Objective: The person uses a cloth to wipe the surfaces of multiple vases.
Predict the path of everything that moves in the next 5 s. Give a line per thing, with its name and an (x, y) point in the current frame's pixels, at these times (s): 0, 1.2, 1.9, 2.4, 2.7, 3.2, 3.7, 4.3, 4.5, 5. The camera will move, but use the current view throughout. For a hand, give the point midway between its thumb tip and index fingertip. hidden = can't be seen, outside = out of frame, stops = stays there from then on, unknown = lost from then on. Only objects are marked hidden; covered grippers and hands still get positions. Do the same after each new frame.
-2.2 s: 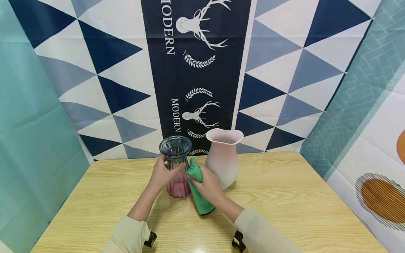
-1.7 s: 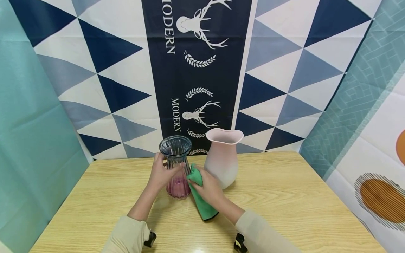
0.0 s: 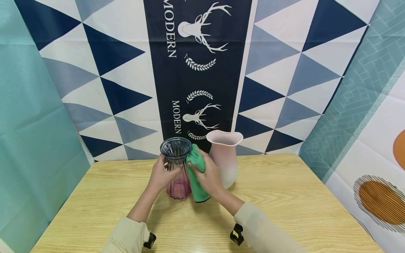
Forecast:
green cleaning cloth: (197, 174) (197, 181) (201, 192) (202, 195) (202, 194) (198, 178) (197, 172) (197, 173) (197, 176) (197, 183)
right hand: (199, 157) (197, 164) (198, 173) (199, 176) (199, 175) (200, 161) (199, 155) (198, 156) (197, 158) (196, 164)

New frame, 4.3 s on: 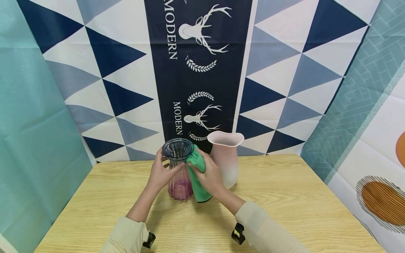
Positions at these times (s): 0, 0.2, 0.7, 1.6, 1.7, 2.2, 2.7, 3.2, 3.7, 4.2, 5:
green cleaning cloth: (199, 174) (198, 177) (199, 184) (204, 199) (204, 199) (203, 185) (200, 176) (199, 180) (202, 187) (205, 197) (205, 197)
right hand: (199, 157) (198, 159) (198, 165) (200, 179) (200, 179) (202, 165) (201, 157) (199, 162) (200, 170) (201, 178) (199, 176)

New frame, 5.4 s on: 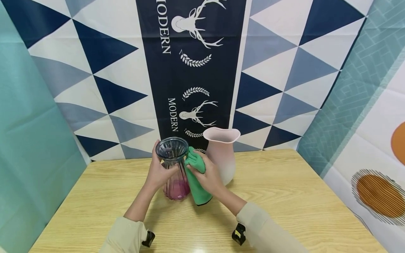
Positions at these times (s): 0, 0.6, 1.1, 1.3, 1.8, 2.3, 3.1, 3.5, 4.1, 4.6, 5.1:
green cleaning cloth: (197, 177) (195, 177) (196, 181) (197, 184) (201, 193) (204, 196) (227, 185) (250, 175) (256, 165) (241, 165) (238, 168)
left hand: (174, 152) (176, 152) (176, 152) (178, 151) (180, 155) (174, 164) (192, 177) (207, 166) (220, 146) (225, 143) (225, 143)
right hand: (197, 159) (193, 158) (192, 164) (192, 167) (195, 176) (199, 179) (224, 167) (252, 157) (261, 147) (245, 146) (241, 150)

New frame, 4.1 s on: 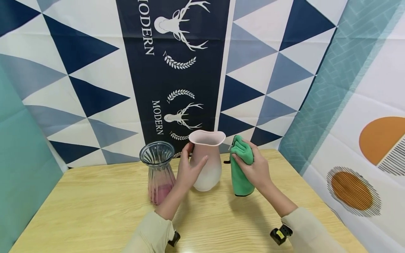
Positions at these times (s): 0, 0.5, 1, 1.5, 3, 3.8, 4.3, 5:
green cleaning cloth: (241, 167) (227, 167) (224, 170) (224, 173) (230, 168) (227, 166) (229, 171) (230, 178)
right hand: (245, 149) (231, 148) (226, 152) (227, 157) (235, 153) (229, 147) (229, 153) (229, 162)

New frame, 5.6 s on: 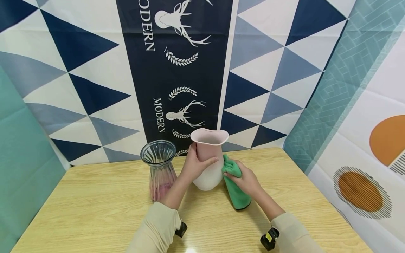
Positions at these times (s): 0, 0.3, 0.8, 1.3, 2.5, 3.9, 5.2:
green cleaning cloth: (235, 183) (236, 184) (236, 183) (234, 167) (231, 168) (235, 182) (232, 167)
right hand: (233, 167) (233, 168) (234, 166) (236, 151) (231, 151) (233, 166) (232, 149)

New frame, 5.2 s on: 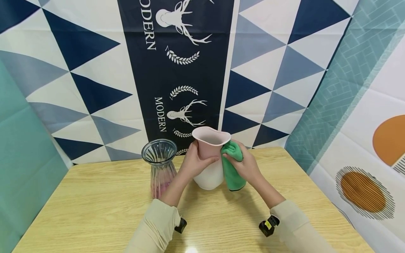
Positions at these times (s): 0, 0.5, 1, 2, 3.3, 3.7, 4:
green cleaning cloth: (233, 166) (234, 169) (234, 173) (236, 182) (234, 171) (234, 173) (235, 176)
right hand: (233, 148) (233, 151) (234, 156) (236, 165) (233, 153) (234, 157) (235, 160)

